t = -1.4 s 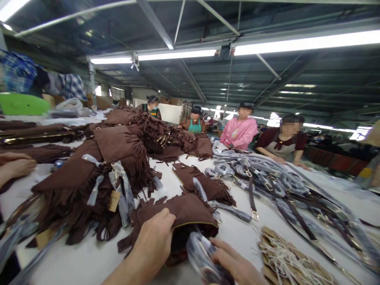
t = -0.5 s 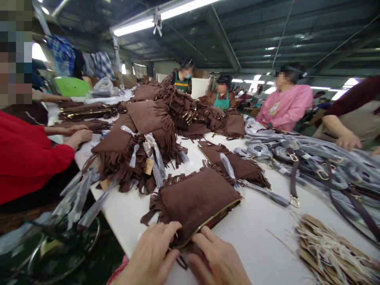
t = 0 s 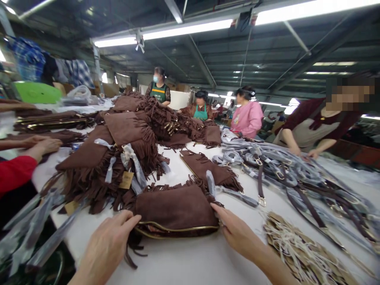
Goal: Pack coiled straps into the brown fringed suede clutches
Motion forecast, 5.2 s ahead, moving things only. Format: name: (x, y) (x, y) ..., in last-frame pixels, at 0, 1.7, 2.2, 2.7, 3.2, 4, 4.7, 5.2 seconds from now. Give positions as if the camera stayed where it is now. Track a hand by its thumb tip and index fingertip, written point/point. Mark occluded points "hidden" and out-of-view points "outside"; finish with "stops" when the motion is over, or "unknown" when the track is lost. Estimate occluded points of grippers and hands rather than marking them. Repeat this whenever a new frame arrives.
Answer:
brown fringed suede clutch: (175, 210) hidden (174, 218) (150, 176) (122, 128) (112, 143) stops
brown fringed suede clutch: (209, 170) (209, 170) (209, 170) (209, 170) (209, 170) (211, 181) (208, 184) (177, 198)

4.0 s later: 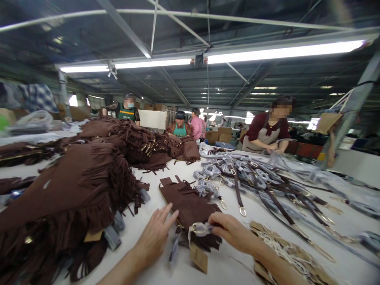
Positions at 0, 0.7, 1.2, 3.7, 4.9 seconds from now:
brown fringed suede clutch: (191, 207) (187, 212) (155, 239) hidden (160, 231)
left hand: (158, 234)/(177, 213) (180, 207)/(182, 211) (190, 220)/(189, 212) unknown
right hand: (216, 230)/(211, 232) (222, 189)/(212, 186) (196, 211)/(189, 209) (256, 239)/(254, 246) (246, 238)/(248, 244)

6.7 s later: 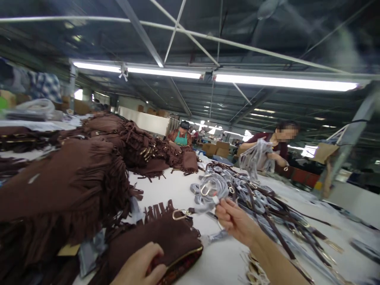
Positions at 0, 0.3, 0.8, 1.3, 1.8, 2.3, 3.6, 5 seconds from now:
brown fringed suede clutch: (156, 245) (151, 253) (151, 253) (151, 253) (151, 253) (151, 253) (151, 253) (164, 249)
coiled plastic-wrapped strap: (211, 190) (195, 230) (181, 255) (178, 259) (185, 256) (186, 257) (184, 262) hidden
left hand: (163, 267)/(168, 259) (174, 279)/(175, 244) (156, 254)/(151, 263) (162, 249)/(167, 263) (178, 246)/(181, 260) (188, 272)/(184, 264) outside (129, 268)/(131, 279)
right hand: (219, 200)/(214, 204) (210, 248)/(203, 248) (193, 266)/(189, 265) outside outside outside outside unknown

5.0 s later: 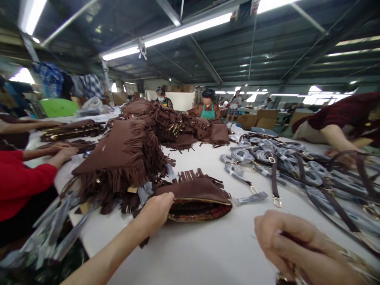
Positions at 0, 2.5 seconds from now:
left hand: (169, 204)/(171, 210) (204, 203)/(209, 206)

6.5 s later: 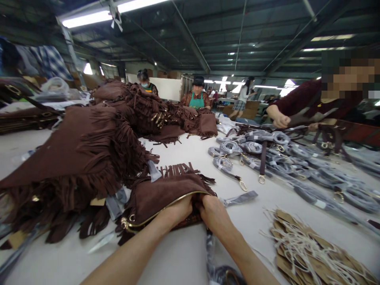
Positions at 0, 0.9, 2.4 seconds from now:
brown fringed suede clutch: (166, 198) (161, 208) (151, 210)
coiled plastic-wrapped strap: (223, 273) (214, 268) (200, 252)
left hand: (190, 199)/(197, 194) (195, 211)/(195, 215) (193, 201)/(190, 201)
right hand: (202, 204)/(197, 202) (208, 184)/(201, 184) (195, 199)/(196, 198)

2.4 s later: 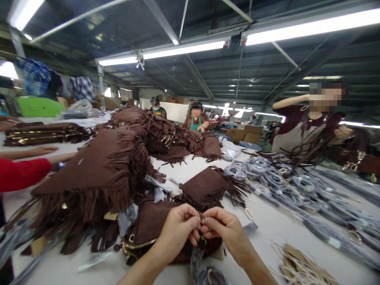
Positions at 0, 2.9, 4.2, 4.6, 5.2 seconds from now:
brown fringed suede clutch: (163, 226) hidden hidden hidden (180, 219)
coiled plastic-wrapped strap: (208, 273) hidden hidden hidden outside

